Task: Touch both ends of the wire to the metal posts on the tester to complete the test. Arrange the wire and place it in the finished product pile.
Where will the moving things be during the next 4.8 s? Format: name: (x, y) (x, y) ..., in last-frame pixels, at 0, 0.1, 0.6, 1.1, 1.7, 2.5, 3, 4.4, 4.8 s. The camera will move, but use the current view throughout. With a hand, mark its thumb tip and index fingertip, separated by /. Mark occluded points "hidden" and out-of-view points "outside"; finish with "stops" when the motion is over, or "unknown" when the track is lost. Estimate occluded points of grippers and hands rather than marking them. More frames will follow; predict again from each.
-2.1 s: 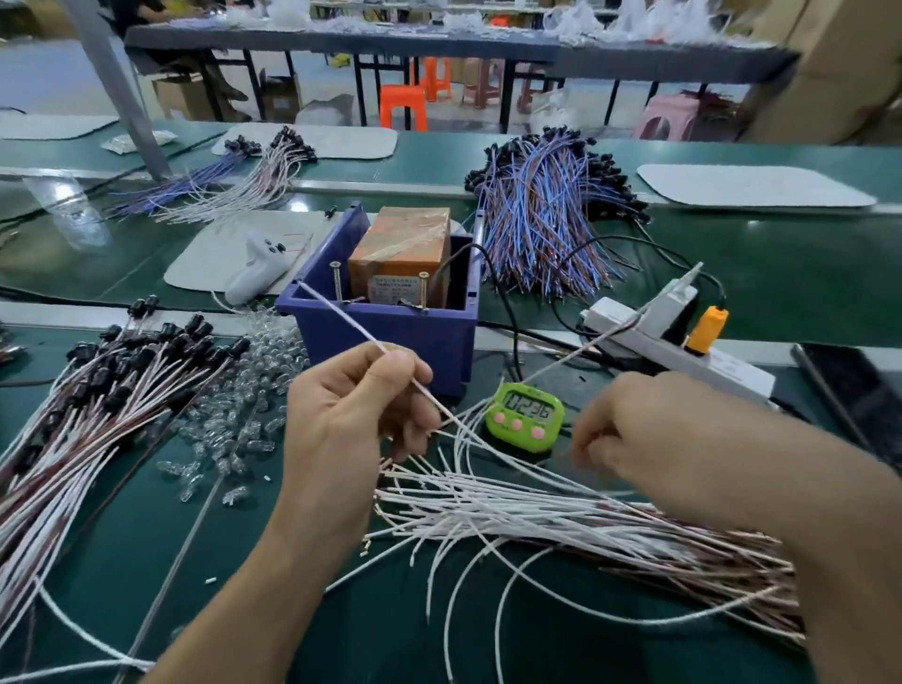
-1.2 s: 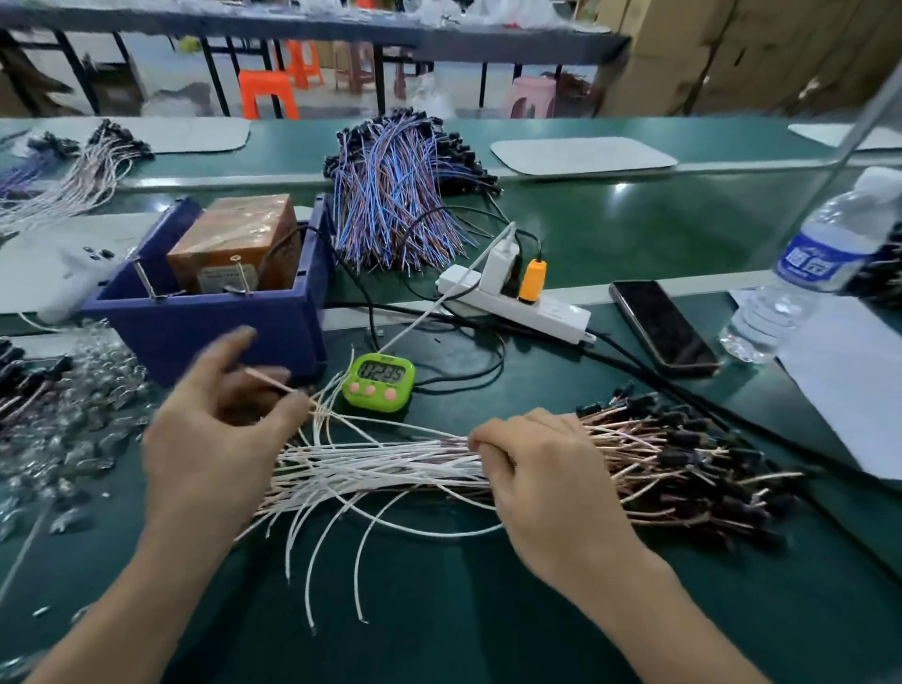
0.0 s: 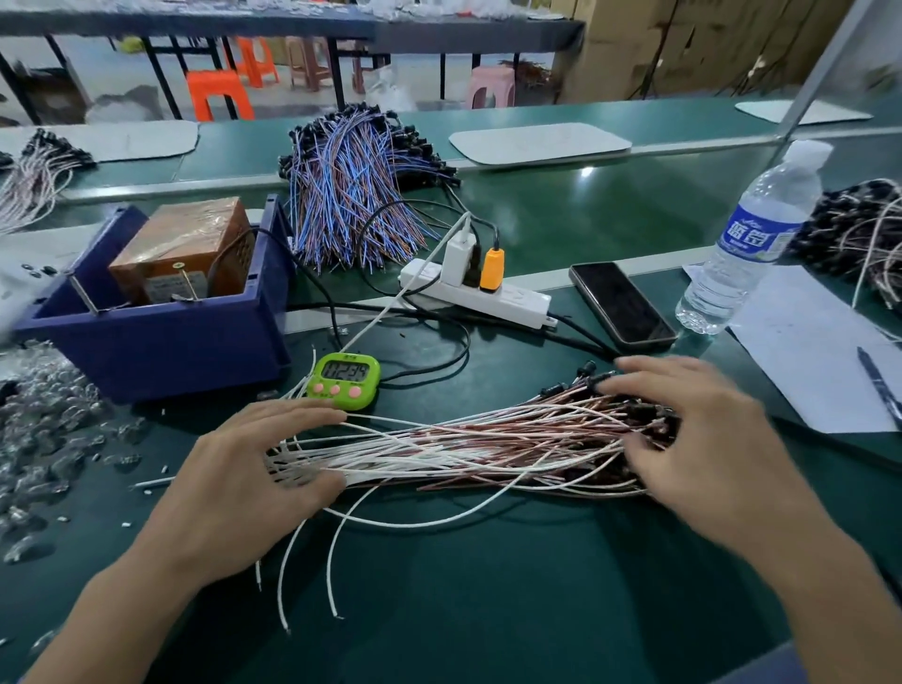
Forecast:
bundle of white and brown wires: (500, 448) (500, 449) (465, 449) (456, 450) stops
left hand: (341, 486)/(349, 416) (352, 509)/(363, 417) (334, 480)/(344, 447) (140, 416)/(162, 421) outside outside outside outside outside
right hand: (622, 448)/(594, 393) (530, 500)/(511, 394) (465, 454)/(478, 434) (175, 483)/(122, 420) outside outside outside outside outside

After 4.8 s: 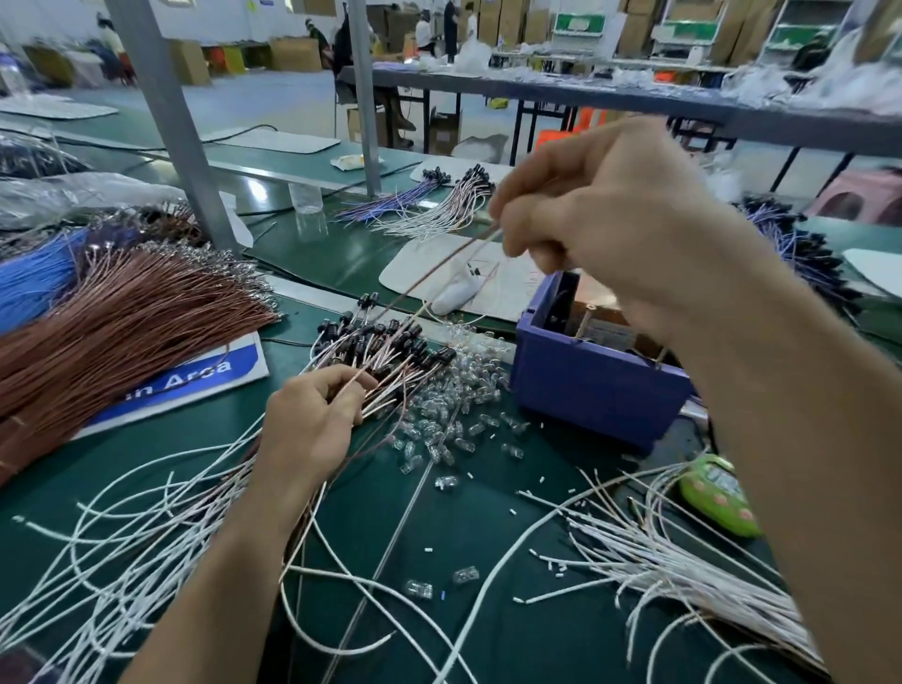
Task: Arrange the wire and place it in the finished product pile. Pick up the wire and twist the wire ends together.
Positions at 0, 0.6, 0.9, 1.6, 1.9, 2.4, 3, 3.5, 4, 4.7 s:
white and brown wire with black socket: (409, 322) (561, 417) (606, 450) (754, 562) (767, 572) (750, 565) (757, 590) (739, 520) (611, 549) (655, 512)
left hand: (355, 381)/(376, 385) (366, 407)/(389, 384) (412, 378)/(429, 378) (661, 467)/(674, 467) (680, 500)/(681, 491) (610, 445)/(626, 439) (604, 424)/(615, 441) (547, 429)/(576, 427) (630, 466)/(631, 480) (653, 454)/(643, 436)
right hand: (510, 230)/(500, 225) (802, 435)/(759, 398) (808, 553)/(793, 497) (787, 505)/(784, 506) (841, 482)/(852, 489) (811, 501)/(817, 503) (769, 509)/(763, 500) (752, 386)/(760, 403) (648, 438)/(650, 483) (661, 449)/(662, 488)

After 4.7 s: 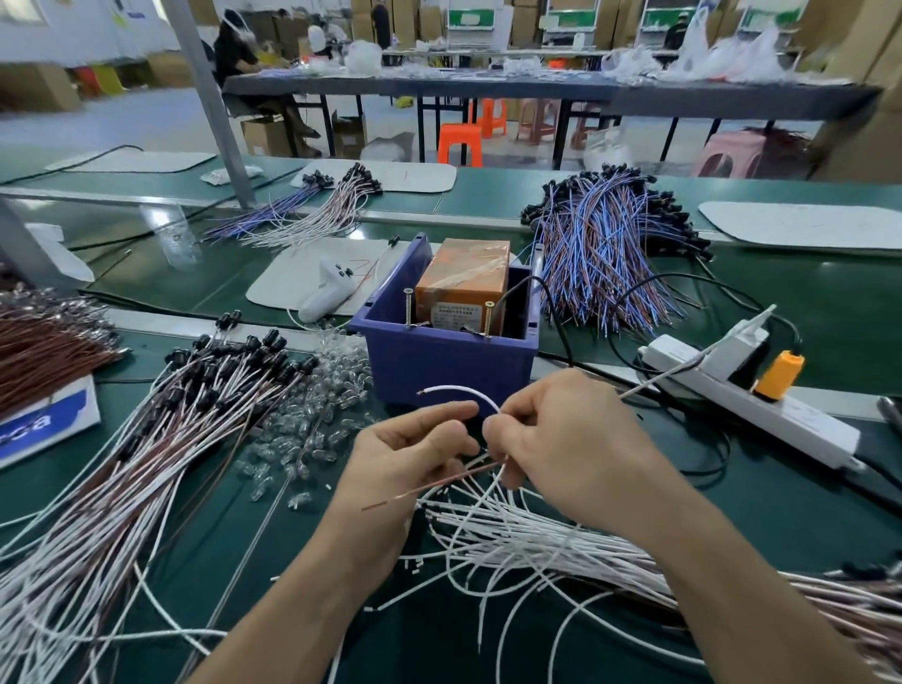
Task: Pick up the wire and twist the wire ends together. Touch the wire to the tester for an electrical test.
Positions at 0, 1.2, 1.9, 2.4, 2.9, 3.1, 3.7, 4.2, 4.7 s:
white and brown wire with black socket: (486, 487) (538, 479) (536, 475) (536, 479) (535, 479) (535, 478) (502, 450) (719, 520) (725, 539)
left hand: (472, 430)/(476, 412) (353, 358)/(353, 365) (362, 340)/(361, 333) (365, 348)/(368, 343) (366, 348)/(369, 339) (365, 348)/(366, 340) (318, 356)/(319, 365) (488, 475)/(479, 488) (521, 479)/(537, 460)
right hand: (490, 421)/(492, 460) (552, 349)/(539, 378) (561, 344)/(549, 370) (566, 337)/(557, 370) (559, 339)/(550, 365) (555, 338)/(550, 365) (576, 394)/(580, 429) outside (842, 588)/(825, 597)

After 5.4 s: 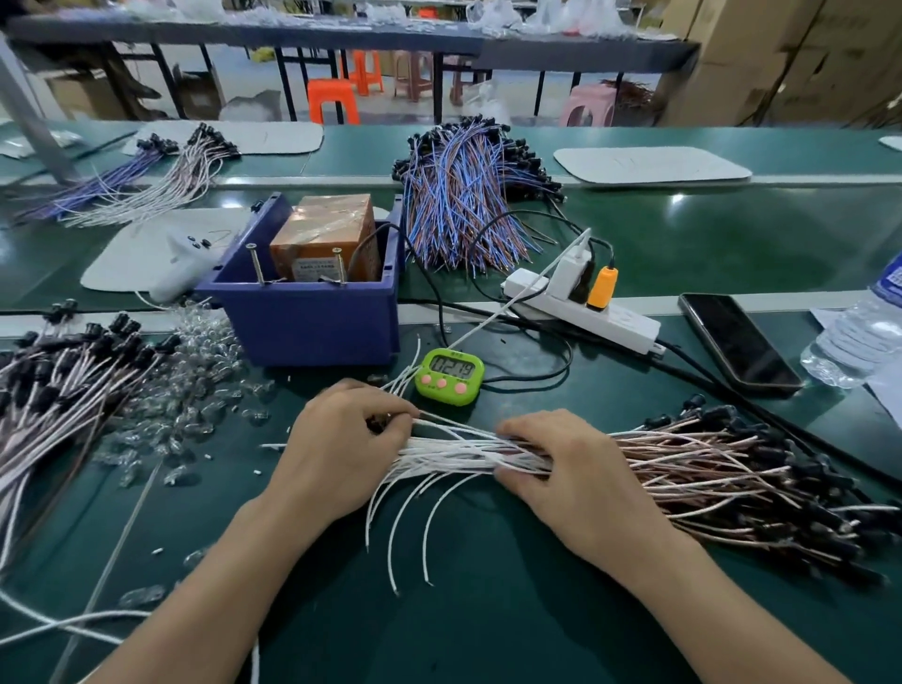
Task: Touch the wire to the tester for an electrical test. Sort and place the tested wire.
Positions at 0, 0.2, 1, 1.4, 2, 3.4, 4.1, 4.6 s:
white and brown wire with black socket: hidden hidden hidden hidden (24, 422) (352, 373) (358, 392) (395, 369)
bundle of white and brown wires: (543, 460) (549, 457) (477, 454) stops
left hand: (404, 417)/(422, 413) (385, 384)/(402, 378) outside (31, 427)/(48, 407) outside (317, 378)/(320, 379) (346, 400)/(352, 391) (324, 386)/(326, 372)
right hand: (495, 473)/(494, 424) (493, 468)/(488, 434) (88, 515)/outside (119, 412)/(62, 405) (90, 367)/(68, 378) (390, 368)/(381, 381) (369, 374)/(361, 385) (415, 360)/(412, 377)

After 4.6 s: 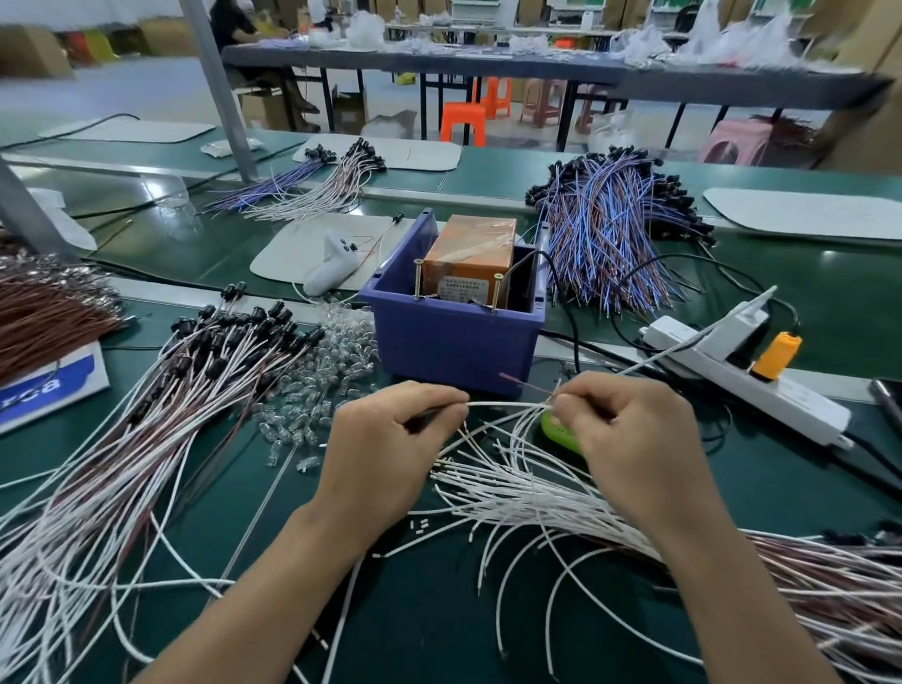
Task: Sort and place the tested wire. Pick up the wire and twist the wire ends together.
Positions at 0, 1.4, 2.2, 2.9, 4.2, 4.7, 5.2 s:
white and brown wire with black socket: (536, 406) (533, 404) (486, 418) (476, 405) (477, 376) (477, 379) (482, 389)
left hand: (461, 409)/(465, 394) (411, 374)/(427, 358) (453, 380)/(466, 383) (385, 335)/(392, 329) (367, 307)/(372, 307) stops
right hand: (557, 400)/(553, 419) (552, 389)/(542, 409) (500, 414)/(497, 426) (514, 334)/(498, 340) (519, 325)/(519, 334) (532, 305)/(532, 315) (533, 302)/(534, 311)

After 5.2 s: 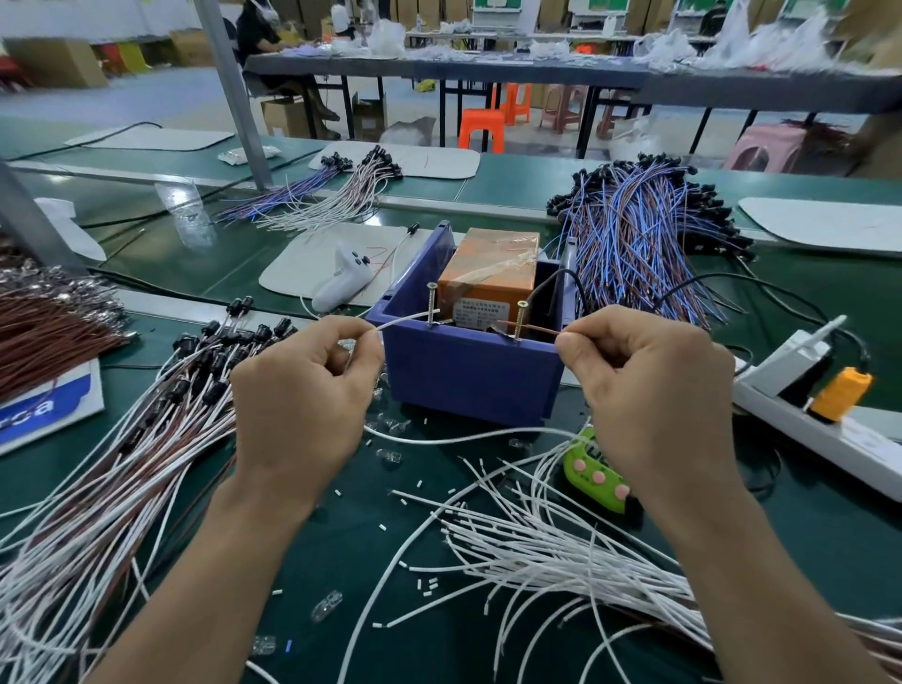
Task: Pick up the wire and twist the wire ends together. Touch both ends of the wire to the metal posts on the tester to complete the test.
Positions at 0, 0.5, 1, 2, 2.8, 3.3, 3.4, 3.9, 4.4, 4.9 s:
white and brown wire with black socket: (500, 432) (498, 436) (499, 468) (503, 458) (498, 448) (499, 449) (499, 451) (670, 510) (898, 663) (680, 578)
left hand: (370, 332)/(376, 339) (371, 332)/(377, 341) (420, 376)/(428, 382) (374, 338)/(383, 350) (371, 338)/(380, 353) (375, 337)/(380, 347) (376, 341)/(381, 351) (488, 397)/(482, 406) (683, 526)/(679, 532) (531, 491)/(532, 508)
right hand: (560, 333)/(561, 344) (555, 335)/(552, 348) (509, 366)/(516, 358) (522, 374)/(527, 429) (571, 342)/(578, 381) (560, 337)/(560, 384) (558, 342)/(556, 389) (717, 413)/(701, 434) outside (747, 599)/(716, 588)

